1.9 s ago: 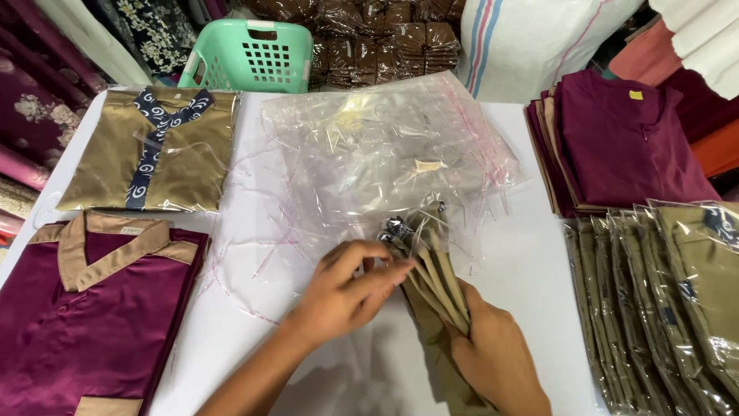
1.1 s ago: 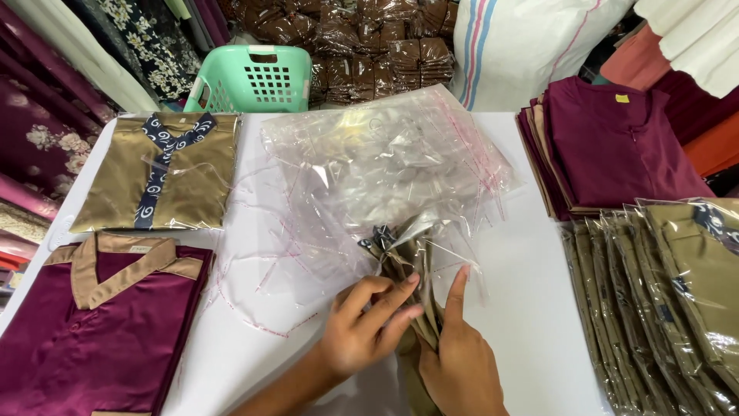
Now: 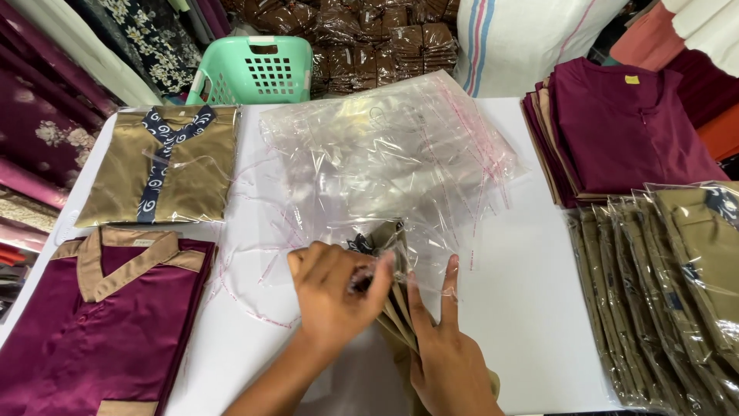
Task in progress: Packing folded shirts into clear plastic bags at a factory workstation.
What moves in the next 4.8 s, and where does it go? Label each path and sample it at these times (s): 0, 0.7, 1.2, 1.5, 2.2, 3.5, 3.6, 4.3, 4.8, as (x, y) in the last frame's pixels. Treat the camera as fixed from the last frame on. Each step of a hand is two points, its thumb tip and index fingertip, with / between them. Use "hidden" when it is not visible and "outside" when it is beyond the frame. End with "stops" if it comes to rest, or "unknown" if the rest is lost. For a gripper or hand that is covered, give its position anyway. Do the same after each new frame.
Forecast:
olive shirt with navy patterned trim: (400, 314) (428, 295) (426, 286) (419, 287) (421, 264) (410, 251) (411, 249) (426, 263) (414, 264)
clear plastic bag: (390, 220) (423, 239) (442, 264) (441, 260) (435, 262) (420, 256) (420, 255) (428, 266) (427, 278)
left hand: (390, 256)/(371, 270) (387, 294)/(398, 274) (417, 312)/(401, 275) (415, 315)/(393, 279) (368, 346)/(385, 291) (385, 331)/(361, 308) (377, 327)/(372, 305) (392, 351)/(414, 337) (371, 376)/(384, 360)
right hand: (431, 355)/(410, 279) (442, 320)/(445, 275) (434, 314)/(447, 258) (425, 342)/(438, 284) (436, 290)/(440, 247) (427, 269)/(428, 235) (429, 271)/(429, 241) (428, 321)/(433, 251) (431, 292)/(433, 254)

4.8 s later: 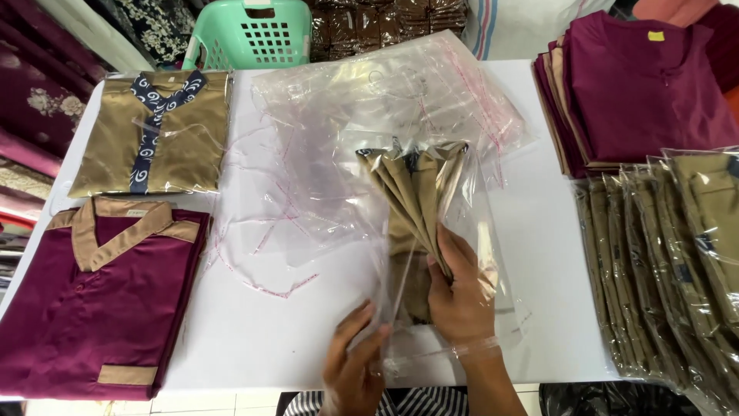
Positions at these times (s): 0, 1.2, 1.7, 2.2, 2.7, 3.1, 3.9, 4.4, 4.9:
olive shirt with navy patterned trim: (416, 231) (404, 229) (411, 236) (413, 235) (408, 237) (411, 252) (427, 266) (431, 260) (432, 259)
clear plastic bag: (430, 245) (416, 240) (419, 242) (413, 241) (409, 245) (413, 258) (427, 273) (431, 268) (433, 267)
left hand: (371, 341)/(384, 326) (354, 339)/(361, 335) (376, 340)/(378, 342) (377, 333)/(380, 335) (347, 337)/(345, 333) (345, 345)/(340, 340) (355, 287)/(345, 269) (366, 274)/(356, 258) (369, 290)/(349, 257)
right hand: (434, 260)/(436, 221) (412, 271)/(453, 214) (428, 267)/(443, 223) (368, 265)/(360, 223) (351, 289)/(342, 244) (370, 314)/(373, 265) (504, 298)/(507, 285) (512, 287)/(507, 277) (523, 310)/(520, 278)

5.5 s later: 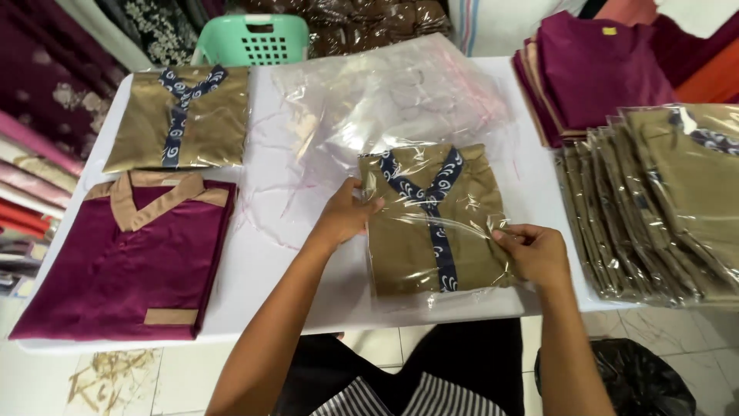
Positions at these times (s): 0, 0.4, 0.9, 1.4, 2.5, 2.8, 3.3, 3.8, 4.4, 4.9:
olive shirt with navy patterned trim: (434, 220) (437, 225) (436, 220) (436, 230) (436, 230) (439, 252) (432, 219) (434, 213) stops
clear plastic bag: (435, 228) (439, 232) (439, 227) (437, 236) (437, 235) (439, 254) (433, 226) stops
left hand: (385, 198)/(366, 187) (383, 159)/(363, 164) (374, 150)/(366, 153) (365, 147)/(370, 146) (372, 261)/(363, 258) (371, 266)/(370, 270) (363, 254)/(363, 253) (419, 244)/(399, 205) (438, 217)/(419, 178) (418, 213)/(404, 178)
right hand: (490, 239)/(499, 235) (502, 199)/(507, 200) (476, 151)/(486, 146) (491, 144)/(490, 150) (509, 255)/(511, 248) (511, 273)/(508, 262) (508, 256)/(508, 237) (479, 251)/(486, 216) (443, 225)/(444, 195) (481, 222)/(490, 195)

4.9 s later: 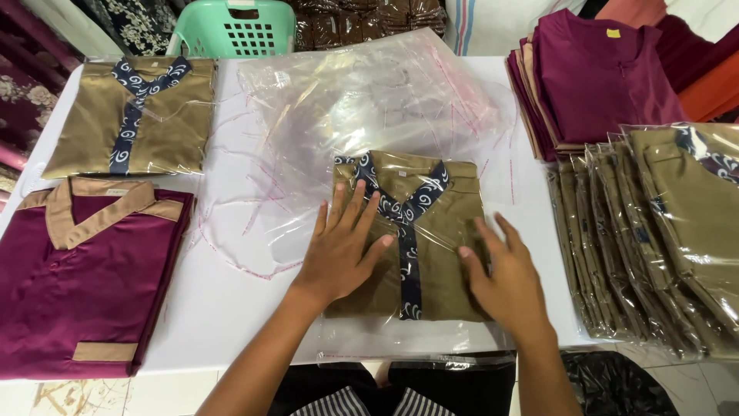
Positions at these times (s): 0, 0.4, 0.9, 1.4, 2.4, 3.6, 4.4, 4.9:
olive shirt with navy patterned trim: (409, 237) (410, 238) (408, 236) (405, 241) (374, 246) (375, 215) (364, 249) (390, 240)
clear plastic bag: (409, 248) (410, 249) (407, 247) (407, 253) (376, 256) (383, 215) (367, 244) (390, 236)
left hand: (392, 240)/(378, 197) (389, 252)/(372, 210) (462, 209)/(489, 209) (458, 177)/(467, 177) (264, 218)/(296, 209) (316, 182)/(300, 175) (276, 288)/(248, 294) (323, 190)/(306, 171)
right hand: (461, 252)/(473, 220) (468, 245)/(491, 231) (460, 277)/(483, 262) (474, 261)/(476, 250) (288, 336)/(300, 287) (437, 148)/(435, 127) (448, 198)/(460, 203) (441, 154)/(441, 148)

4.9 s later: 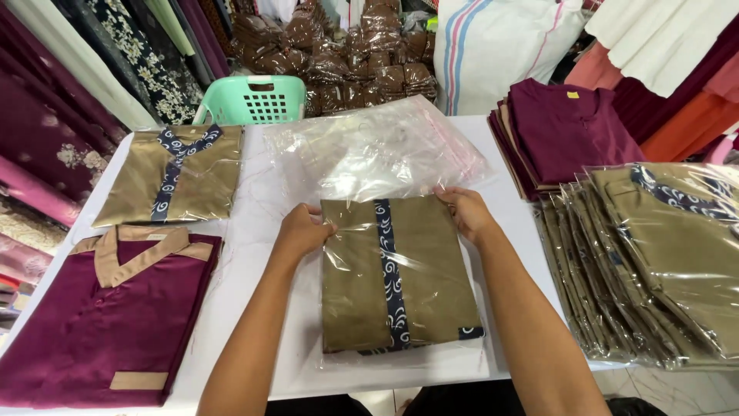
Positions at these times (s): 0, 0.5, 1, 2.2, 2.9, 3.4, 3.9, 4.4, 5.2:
thin pink adhesive backing strip: hidden hidden hidden hidden (424, 189) (408, 179) (402, 183) (354, 179) (307, 169)
left hand: (335, 228)/(319, 213) (432, 184)/(433, 180) (439, 180)/(439, 179) (432, 175)/(428, 174) (408, 181)/(417, 172) (380, 161)/(383, 161) (373, 177)/(375, 176) (338, 161)/(342, 160) (299, 172)/(297, 169)
right hand: (435, 195)/(436, 190) (442, 186)/(441, 182) (448, 183)/(442, 178) (448, 183)/(441, 181) (445, 183)/(442, 178) stops

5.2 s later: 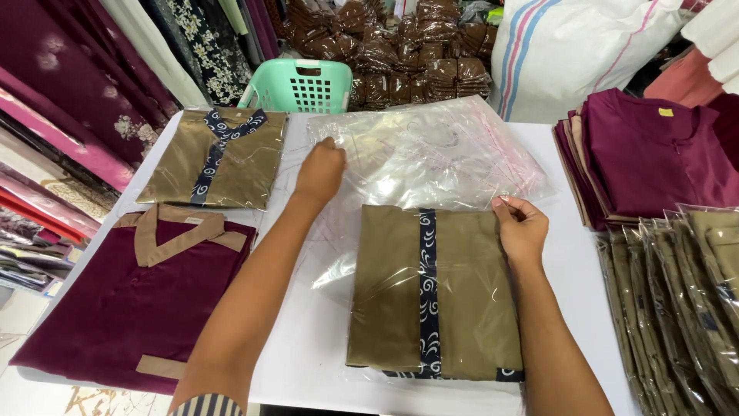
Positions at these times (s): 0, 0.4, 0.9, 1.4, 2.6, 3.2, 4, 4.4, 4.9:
clear plastic bag: (434, 287) (434, 284) (435, 283) (433, 286) (434, 289) (432, 303) stops
thin pink adhesive backing strip: (348, 165) (313, 173) hidden hidden hidden hidden hidden hidden hidden
left hand: (339, 168)/(338, 164) (304, 178)/(307, 167) (344, 195)/(344, 195) (366, 199)/(361, 199) (363, 203)/(364, 199) (356, 225)/(357, 211) (417, 260)/(404, 226) (424, 273)/(405, 233) (423, 271)/(401, 232)
right hand: (494, 203)/(498, 200) (494, 204)/(503, 200) (500, 215)/(501, 208) (499, 209)/(499, 207) (507, 213)/(502, 208) (507, 226)/(502, 213) (438, 261)/(438, 229) (429, 271)/(430, 236) (434, 269)/(435, 234)

